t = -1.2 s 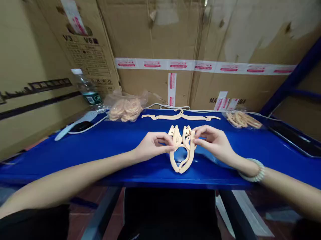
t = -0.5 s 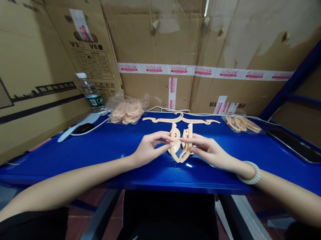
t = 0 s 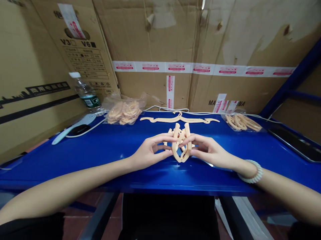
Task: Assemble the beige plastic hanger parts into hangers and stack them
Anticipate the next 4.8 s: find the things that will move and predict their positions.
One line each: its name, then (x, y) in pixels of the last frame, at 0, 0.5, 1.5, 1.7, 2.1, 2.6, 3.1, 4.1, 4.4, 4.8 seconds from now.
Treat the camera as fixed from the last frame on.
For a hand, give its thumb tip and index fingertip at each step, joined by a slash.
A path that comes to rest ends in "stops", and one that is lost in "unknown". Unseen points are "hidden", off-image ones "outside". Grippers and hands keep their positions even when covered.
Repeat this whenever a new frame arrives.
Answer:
beige folding hanger: (182, 145) (182, 143) (181, 142) (181, 146) (182, 153) (202, 138) (202, 143) stops
beige folding hanger: (180, 119) (180, 119) (180, 119) (180, 119) (180, 119) (180, 119) (180, 119) (181, 119) (183, 120) (185, 115)
left hand: (174, 153)/(178, 141) (172, 154)/(179, 138) (171, 158)/(179, 136) (171, 158)/(180, 136) (171, 158)/(181, 141) (165, 144)/(170, 135) (159, 137)/(161, 137) (157, 137)/(157, 139) stops
right hand: (189, 151)/(182, 145) (191, 151)/(181, 142) (191, 151)/(179, 137) (193, 153)/(180, 139) (195, 156)/(183, 147) (204, 131)/(200, 132) (211, 154)/(198, 138) (205, 126)/(198, 123) (204, 126)/(201, 127) (208, 123)/(211, 123)

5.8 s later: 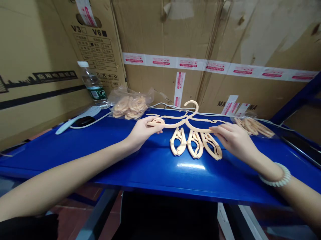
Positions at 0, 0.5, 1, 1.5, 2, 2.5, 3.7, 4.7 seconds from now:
beige folding hanger: (186, 121) (186, 123) (186, 121) (189, 148) (184, 147) (184, 148) (182, 149) hidden
left hand: (166, 127)/(164, 124) (168, 130)/(164, 126) (167, 128)/(164, 123) (173, 136)/(170, 132) (177, 142)/(174, 134) (179, 146)/(175, 144) (181, 145)/(174, 138) (179, 170)/(190, 152)
right hand: (215, 132)/(208, 131) (217, 131)/(210, 130) (213, 131)/(211, 124) (208, 137)/(205, 129) (200, 159)/(187, 146) (198, 163)/(185, 146) (199, 171)/(183, 151) unknown

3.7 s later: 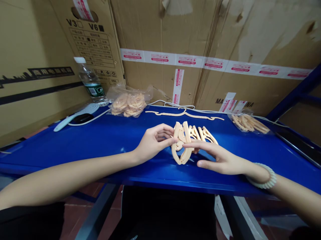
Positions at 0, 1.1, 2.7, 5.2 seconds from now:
beige folding hanger: (182, 143) hidden (216, 136) (216, 136)
beige folding hanger: (185, 113) (185, 113) (185, 113) (190, 109)
left hand: (180, 140)/(174, 134) (178, 165)/(189, 147) unknown

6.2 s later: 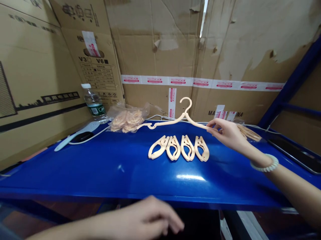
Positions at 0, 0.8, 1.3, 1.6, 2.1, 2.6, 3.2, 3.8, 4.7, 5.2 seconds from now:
beige folding hanger: (188, 148) (188, 148) (188, 148) (188, 148) (188, 148) (188, 148) (188, 148) (188, 148) (182, 138) (178, 130)
beige folding hanger: (202, 149) (202, 149) (202, 149) (202, 149) (202, 149) (202, 149) (202, 149) (202, 149) (192, 136) (188, 130)
beige folding hanger: (185, 116) (175, 126) (176, 127) (176, 132) (174, 155) (173, 148) (173, 150) (215, 143) (205, 136) (199, 130)
beige folding hanger: (158, 147) (158, 147) (158, 147) (158, 147) (158, 147) (158, 147) (158, 147) (158, 147) (160, 136) (159, 128)
beige folding hanger: (173, 148) (173, 148) (173, 148) (173, 148) (173, 148) (173, 148) (173, 148) (173, 148) (173, 136) (169, 128)
left hand: (174, 215)/(187, 211) (157, 135)/(158, 128) (157, 136)/(157, 129) (158, 135)/(156, 129) (168, 146)/(166, 141) (169, 151)/(168, 148) (170, 160)/(176, 148) (167, 164)/(175, 150) (183, 159)/(182, 140) (180, 125)/(184, 119)
right hand: (208, 129)/(208, 129) (206, 136)/(198, 133) (207, 136)/(200, 131) (204, 135)/(200, 129) (189, 152)/(190, 144) (185, 162)/(176, 148) (185, 167)/(175, 153) (218, 147)/(211, 142) (187, 151)/(182, 138) (181, 139)/(179, 128)

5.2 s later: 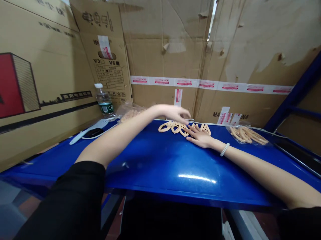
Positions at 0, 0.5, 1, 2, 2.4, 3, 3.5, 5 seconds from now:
beige folding hanger: (205, 129) (205, 129) (205, 129) (205, 129) (205, 129) (205, 129) (204, 132) (203, 163)
clear plastic bag: (131, 109) (141, 111) (184, 145) (186, 153) (185, 152) (184, 151) (188, 150) (188, 150)
left hand: (185, 125)/(189, 120) (156, 116)/(156, 112) (185, 170)/(190, 170) (182, 160)/(184, 138) (182, 158)/(180, 153) (180, 154)/(180, 154) (180, 153)/(180, 157) (185, 163)/(191, 159)
right hand: (186, 139)/(184, 129) (186, 137)/(186, 128) (198, 132)/(193, 131) (195, 146)/(194, 147) (190, 149)/(187, 148) (190, 151)/(184, 149) (206, 132)/(198, 125) (239, 196)/(221, 188)

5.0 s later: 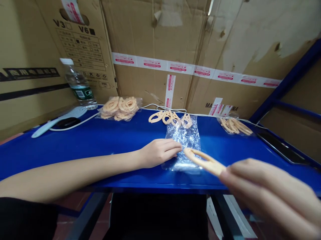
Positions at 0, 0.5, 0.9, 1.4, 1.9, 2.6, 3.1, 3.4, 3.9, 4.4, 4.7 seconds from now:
beige folding hanger: (186, 121) (186, 121) (186, 121) (186, 120) (196, 126) (182, 162) (170, 140) (169, 139) (170, 137) stops
beige folding hanger: (205, 162) (191, 151) (193, 143) (189, 143) stops
clear plastic bag: (183, 143) (184, 143) (182, 142) (185, 147) (185, 147) (181, 145) (180, 140) (180, 140) (179, 139) stops
left hand: (178, 155)/(184, 151) (178, 154)/(185, 151) (178, 154)/(186, 150) (176, 153)/(183, 153) (175, 153)/(177, 156) (175, 154)/(182, 151) (174, 151)/(180, 151) (172, 149)/(178, 150) (172, 149)/(180, 148) (171, 146)/(172, 147) (172, 148)/(173, 149)
right hand: (236, 191)/(217, 183) (185, 171)/(185, 169) (191, 159)/(186, 151) (194, 116)/(187, 114) (204, 128)/(198, 127) (187, 181)/(185, 184) (175, 160)/(169, 153) (170, 161)/(168, 158) (173, 160)/(169, 155) (162, 171)/(163, 156) (164, 172)/(165, 158)

